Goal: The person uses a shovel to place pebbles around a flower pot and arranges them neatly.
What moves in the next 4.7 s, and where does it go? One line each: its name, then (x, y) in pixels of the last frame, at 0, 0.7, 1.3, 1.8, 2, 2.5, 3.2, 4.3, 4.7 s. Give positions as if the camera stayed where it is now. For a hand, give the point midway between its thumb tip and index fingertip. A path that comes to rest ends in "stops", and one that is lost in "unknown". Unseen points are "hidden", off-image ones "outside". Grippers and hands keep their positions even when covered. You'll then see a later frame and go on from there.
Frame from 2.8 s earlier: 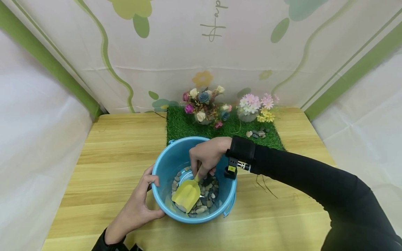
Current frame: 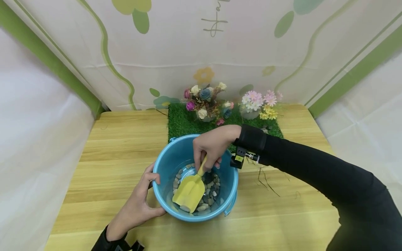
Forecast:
yellow plastic shovel: (192, 188) (191, 188) (193, 190) (195, 188) (195, 187) (191, 187) (194, 187) (220, 125) (221, 126)
gray oval pebble: (185, 208) (184, 208) (186, 209) (185, 210) (184, 210) (182, 209) (184, 209) (205, 130) (222, 131)
right hand: (201, 174) (202, 173) (201, 176) (207, 169) (208, 169) (203, 170) (208, 167) (240, 121) (239, 125)

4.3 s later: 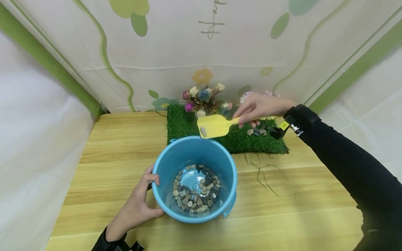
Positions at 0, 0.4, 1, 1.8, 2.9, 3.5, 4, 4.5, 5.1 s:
yellow plastic shovel: (218, 125) (219, 126) (222, 133) (221, 132) (196, 146) (188, 162) (189, 170) (191, 173) (192, 176)
gray oval pebble: (203, 131) (220, 132) (201, 128) hidden hidden hidden hidden hidden hidden
right hand: (238, 122) (237, 125) (237, 131) (241, 129) (217, 137) (201, 152) (199, 158) (197, 160) (197, 165)

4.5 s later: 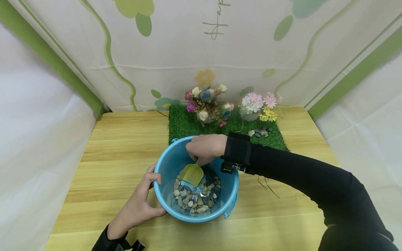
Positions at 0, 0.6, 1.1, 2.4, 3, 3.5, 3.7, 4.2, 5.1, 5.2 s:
yellow plastic shovel: (193, 173) (194, 176) (193, 178) (192, 180) (190, 183) (190, 182) (190, 184) (191, 186) stops
right hand: (199, 160) (199, 165) (200, 168) (201, 167) (201, 175) (202, 174) (202, 177) (202, 178) (201, 175) (202, 174)

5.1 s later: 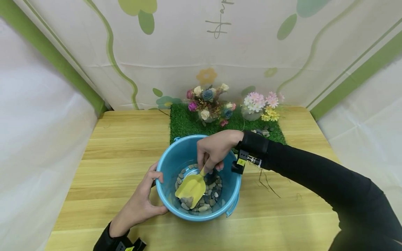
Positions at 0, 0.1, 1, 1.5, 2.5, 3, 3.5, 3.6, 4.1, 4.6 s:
yellow plastic shovel: (193, 187) (195, 186) (193, 185) (199, 166) (216, 128) (216, 132) (218, 133) (219, 133) (226, 133) (237, 122)
scoopful of tan pebbles: (187, 202) (187, 201) (183, 202) (186, 181) (201, 131) stops
right hand: (203, 175) (204, 174) (208, 168) (219, 151) (233, 127) (229, 131) (228, 133) (229, 133) (236, 130) (252, 117)

